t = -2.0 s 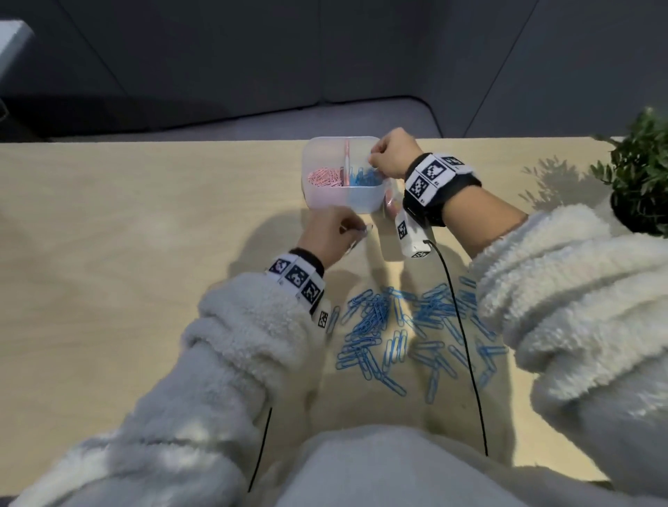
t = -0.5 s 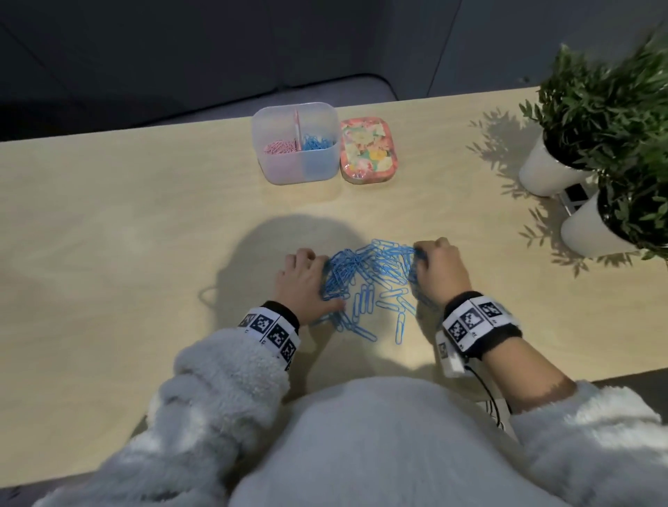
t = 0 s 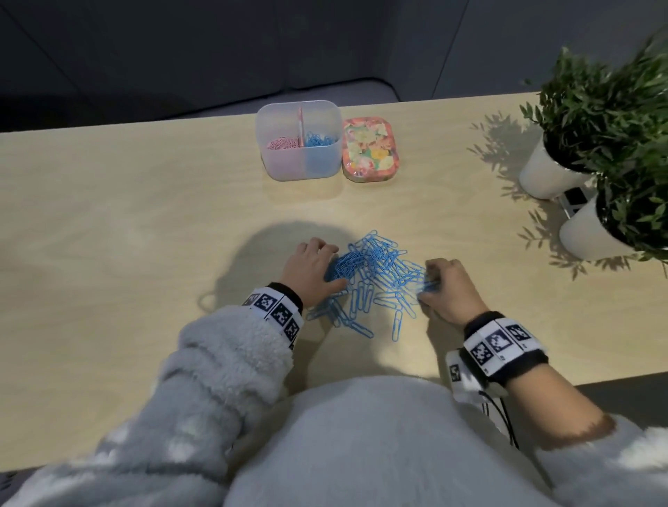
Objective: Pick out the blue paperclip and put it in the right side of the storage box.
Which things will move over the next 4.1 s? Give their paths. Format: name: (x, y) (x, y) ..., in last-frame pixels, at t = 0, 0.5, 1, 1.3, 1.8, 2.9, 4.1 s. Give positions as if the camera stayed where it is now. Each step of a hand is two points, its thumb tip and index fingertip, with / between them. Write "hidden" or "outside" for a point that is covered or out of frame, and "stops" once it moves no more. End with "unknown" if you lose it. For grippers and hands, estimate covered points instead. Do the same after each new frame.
pile of blue paperclips: (371, 274) (359, 277) (347, 280) (347, 280) (347, 280) (347, 275) (351, 281)
left hand: (346, 281)/(332, 249) (341, 254)/(348, 249) (317, 241)/(321, 237) (309, 214)/(313, 209) (319, 128)/(324, 123) (333, 266)/(321, 248) (315, 168)/(316, 164)
right hand: (423, 300)/(429, 269) (369, 270)/(373, 263) (377, 193)/(382, 187) (344, 131)/(341, 128) (366, 135)/(355, 134) (347, 266)/(347, 235) (326, 122)/(320, 118)

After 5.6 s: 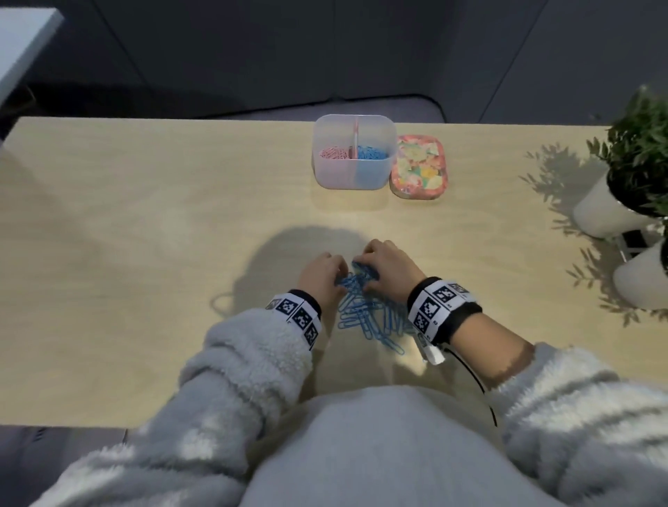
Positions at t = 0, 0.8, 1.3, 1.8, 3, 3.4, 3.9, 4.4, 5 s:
pile of blue paperclips: (365, 298) (389, 305) (389, 305) (389, 305) (387, 291) (382, 283) stops
left hand: (346, 287)/(342, 272) (340, 269)/(342, 268) (358, 192)/(358, 190) (367, 145)/(370, 151) (380, 314)/(376, 277) (363, 288)/(366, 283) (361, 261)/(362, 256) (359, 171)/(354, 173) (386, 139)/(388, 151)
right hand: (363, 289)/(357, 263) (382, 204)/(381, 204) (381, 125)/(383, 133) (429, 231)/(422, 235) (390, 309)/(397, 281) (404, 292)/(402, 287) (404, 162)/(410, 164) (376, 123)/(379, 129) (436, 257)/(428, 255)

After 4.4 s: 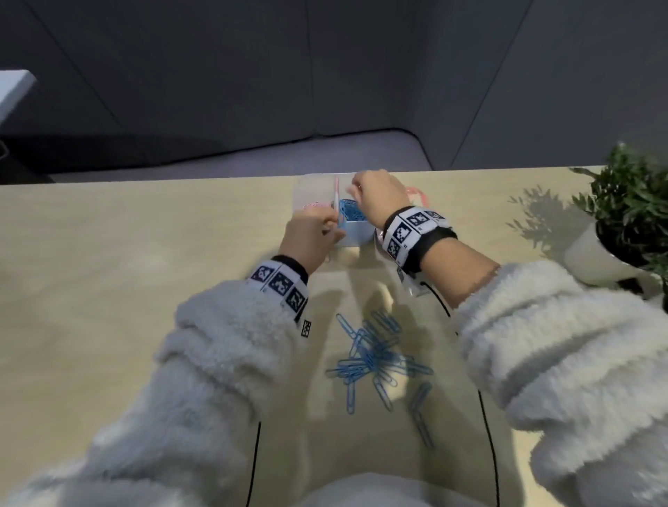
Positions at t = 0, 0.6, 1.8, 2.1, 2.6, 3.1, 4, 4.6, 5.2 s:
pile of blue paperclips: (373, 358) (373, 358) (357, 342) (358, 341) (381, 359) (381, 359) (378, 358) (371, 356) (367, 354)
left hand: (342, 238)/(336, 242) (367, 203)/(371, 215) (348, 352)/(348, 334) (338, 348)/(337, 352) (346, 330)/(346, 330) (363, 205)/(367, 204) (359, 383)/(355, 325) (363, 347)/(363, 335) (349, 340)/(351, 334)
right hand: (356, 186)/(359, 189) (430, 321)/(421, 318) (371, 341)/(361, 331) (371, 337)/(366, 336) (376, 207)/(376, 210) (423, 226)/(412, 227) (392, 380)/(408, 339) (381, 355)/(372, 343) (396, 302)/(387, 297)

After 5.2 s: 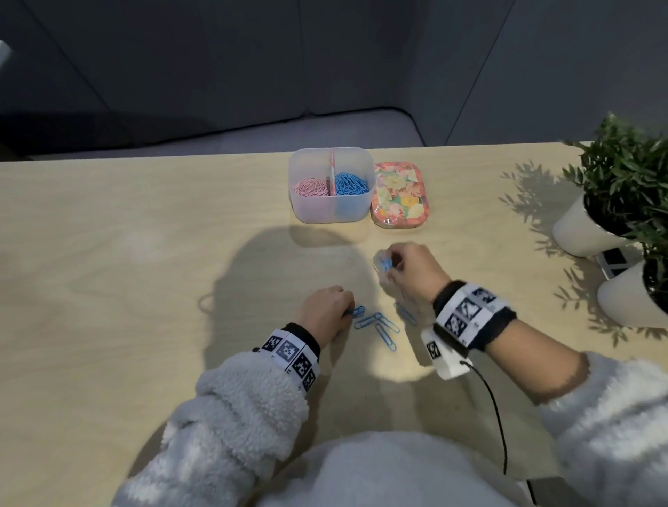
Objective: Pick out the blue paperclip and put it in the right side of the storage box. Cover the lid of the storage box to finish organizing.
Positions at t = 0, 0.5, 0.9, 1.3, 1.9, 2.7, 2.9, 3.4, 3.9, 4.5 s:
translucent divided storage box: (332, 185) (332, 185) (332, 185) (332, 185) (332, 185) (332, 185) (332, 185) (332, 185) (337, 185) (331, 203)
pile of blue paperclips: (376, 322) (376, 322) (376, 322) (376, 322) (358, 323) (355, 320) (358, 317) (380, 311) (349, 298) (366, 193)
left hand: (348, 311)/(349, 306) (349, 295)/(350, 290) (351, 173)/(359, 174) (360, 204)/(357, 212) (328, 320)/(328, 317) (329, 312)/(334, 310) (324, 292)/(329, 291) (357, 160)/(363, 161) (317, 173)/(324, 167) (295, 201)/(291, 186)
right hand: (392, 274)/(384, 269) (361, 165)/(361, 163) (402, 242)/(397, 246) (381, 332)/(404, 318) (391, 331)/(384, 331) (381, 295)/(384, 303) (360, 321)/(358, 305) (375, 319)/(383, 321) (327, 313)/(343, 309) (367, 198)/(368, 197)

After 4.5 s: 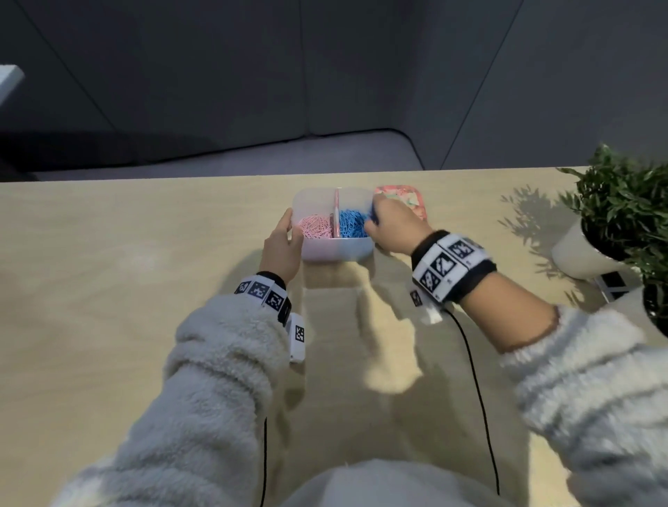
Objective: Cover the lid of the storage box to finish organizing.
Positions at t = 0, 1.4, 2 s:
floral pink box lid: (404, 203) (343, 217) (341, 223)
translucent divided storage box: (335, 225) (341, 258) (342, 258)
left hand: (300, 224)/(296, 209) (305, 199)/(300, 195) (299, 207)/(310, 201)
right hand: (371, 222)/(372, 221) (372, 189)/(376, 181) (372, 200)/(371, 200)

